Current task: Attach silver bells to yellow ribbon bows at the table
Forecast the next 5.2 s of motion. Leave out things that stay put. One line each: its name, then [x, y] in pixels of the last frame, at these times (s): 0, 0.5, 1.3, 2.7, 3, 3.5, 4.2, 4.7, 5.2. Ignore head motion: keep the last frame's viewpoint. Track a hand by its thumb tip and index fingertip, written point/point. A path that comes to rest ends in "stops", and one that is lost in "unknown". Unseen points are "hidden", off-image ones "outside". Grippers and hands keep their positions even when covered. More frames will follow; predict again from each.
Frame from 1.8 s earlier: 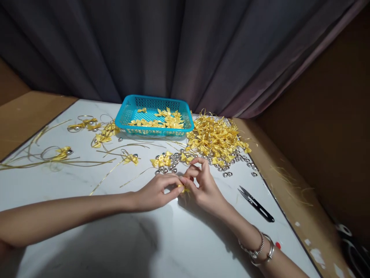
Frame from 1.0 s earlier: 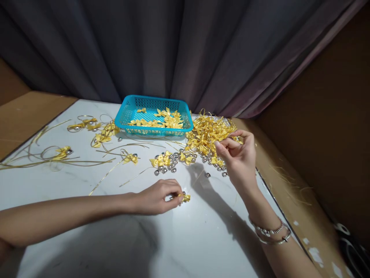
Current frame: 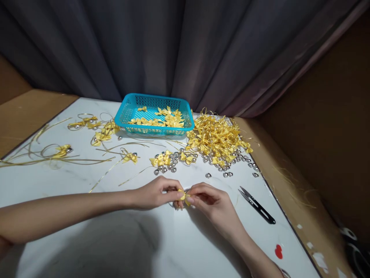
yellow ribbon bow with bell and gold cord: [184, 198] [184, 199] [186, 200] [187, 187] [187, 186] [184, 182] [185, 189] [189, 197] [189, 201]
left hand: [186, 195]/[184, 202] [186, 194]/[185, 202] [183, 199]/[181, 204] [184, 189]/[182, 196] [185, 191]/[183, 197] [184, 185]/[184, 190] [183, 192]/[181, 199] [185, 200]/[186, 206] [186, 204]/[186, 210]
right hand: [188, 198]/[188, 199] [190, 197]/[187, 202] [236, 176]/[232, 160] [184, 195]/[179, 200] [183, 194]/[179, 203] [193, 194]/[192, 190] [198, 194]/[192, 197] [200, 190]/[193, 193] [201, 194]/[193, 200]

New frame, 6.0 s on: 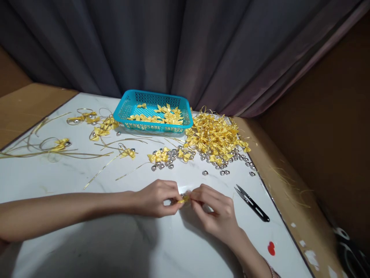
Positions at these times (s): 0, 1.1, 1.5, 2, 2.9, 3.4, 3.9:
yellow ribbon bow with bell and gold cord: [184, 198] [183, 191] [182, 188] [182, 187] [180, 182] [183, 185] [185, 184]
left hand: [181, 201]/[179, 208] [180, 191]/[179, 196] [179, 189]/[178, 194] [179, 188]/[178, 193] [178, 184]/[179, 190] [181, 188]/[182, 192] [183, 186]/[184, 189]
right hand: [196, 198]/[187, 203] [193, 201]/[186, 208] [193, 190]/[193, 190] [192, 187]/[190, 190] [181, 198]/[188, 189] [178, 199]/[180, 204] [181, 194]/[179, 204]

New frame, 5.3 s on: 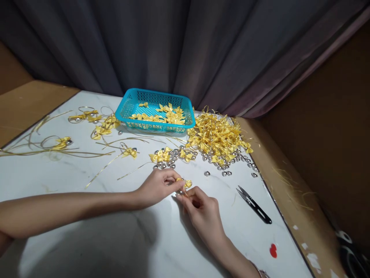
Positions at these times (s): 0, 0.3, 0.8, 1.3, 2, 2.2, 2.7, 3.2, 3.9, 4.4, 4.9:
yellow ribbon bow with bell and gold cord: [184, 184] [185, 185] [185, 191] [185, 201] [184, 208] [185, 208] [187, 204] [186, 203] [184, 200] [181, 217] [184, 209]
left hand: [184, 183]/[182, 188] [185, 184]/[181, 189] [184, 192]/[181, 198] [187, 200]/[184, 208] [184, 209]/[181, 216] [186, 209]/[183, 216] [190, 199]/[186, 208] [190, 196]/[187, 206] [188, 193]/[183, 199] [187, 208]/[189, 217] [184, 205]/[193, 207]
right hand: [181, 195]/[187, 206] [180, 196]/[187, 206] [194, 187]/[202, 181] [195, 169]/[205, 161] [207, 152]/[215, 147] [205, 156]/[208, 153] [202, 159]/[199, 157] [191, 200]/[190, 202] [190, 187]/[192, 193] [204, 165]/[197, 149] [262, 209]/[256, 206]

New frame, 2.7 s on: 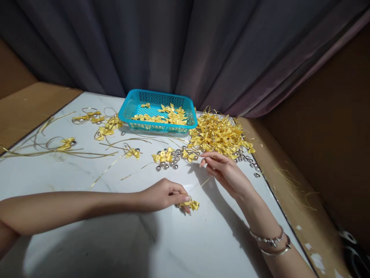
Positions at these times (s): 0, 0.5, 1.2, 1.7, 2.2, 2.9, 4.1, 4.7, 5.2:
yellow ribbon bow with bell and gold cord: [190, 205] [190, 203] [188, 200] [185, 217] [188, 210] [189, 204] [189, 194] stops
black thread snips: [258, 206] [258, 206] [258, 206] [258, 206] [257, 198] [235, 214] [207, 210] stops
left hand: [193, 199]/[189, 208] [194, 196]/[191, 207] [192, 194]/[186, 199] [191, 208]/[192, 217] [188, 205]/[196, 207] [189, 204]/[200, 201] [191, 202]/[202, 189] [191, 201]/[201, 183] [191, 201]/[201, 182]
right hand: [205, 159]/[202, 157] [195, 200]/[194, 202] [193, 187]/[195, 193] [207, 166]/[199, 149] [265, 209]/[259, 206] [248, 225]/[227, 198] [201, 211]/[194, 204] [201, 210]/[195, 198] [201, 210]/[195, 196]

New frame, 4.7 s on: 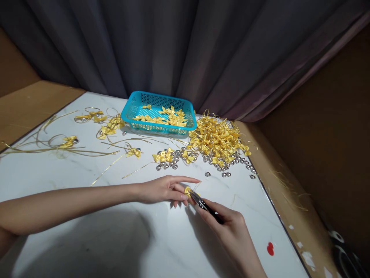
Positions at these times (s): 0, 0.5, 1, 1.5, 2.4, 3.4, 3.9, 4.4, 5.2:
yellow ribbon bow with bell and gold cord: [188, 192] [188, 192] [189, 192] [188, 192] [189, 192] [175, 203] [178, 193] [178, 186] [177, 187]
black thread snips: [205, 205] [206, 206] [207, 206] [206, 204] [207, 204] [207, 183] [216, 174] [196, 190] [192, 187]
left hand: [190, 198]/[200, 182] [190, 198]/[200, 181] [190, 199]/[200, 181] [190, 199]/[199, 180] [190, 198]/[198, 182] [181, 192]/[186, 200] [191, 182]/[189, 195] [185, 171]/[187, 180] [185, 173]/[187, 182]
right hand: [199, 207]/[194, 197] [199, 207]/[193, 195] [200, 206]/[194, 196] [202, 206]/[197, 201] [203, 206]/[197, 203] [191, 189]/[198, 199] [209, 177]/[208, 183] [192, 191]/[193, 209] [188, 187]/[188, 205]

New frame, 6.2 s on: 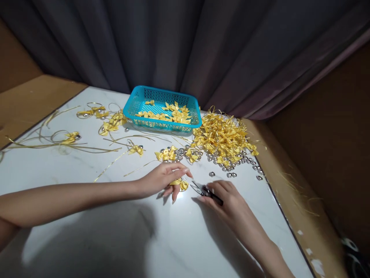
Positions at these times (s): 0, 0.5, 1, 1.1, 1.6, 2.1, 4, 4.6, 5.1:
yellow ribbon bow with bell and gold cord: [180, 184] [189, 185] [193, 185] [190, 185] [186, 194] [188, 206] outside stops
gold cord offcut: hidden hidden hidden hidden hidden hidden hidden [182, 181] [186, 189]
left hand: [189, 170]/[190, 179] [191, 177]/[193, 177] [187, 192]/[194, 179] [185, 176]/[187, 175] [187, 189]/[191, 185] [186, 206]/[187, 206] unknown
right hand: [202, 195]/[203, 191] [190, 189]/[191, 193] [202, 181]/[196, 182] [204, 186]/[197, 183] [202, 192]/[195, 179] [199, 182]/[192, 169] [179, 186]/[180, 192] [188, 179]/[186, 184] [200, 190]/[201, 193]

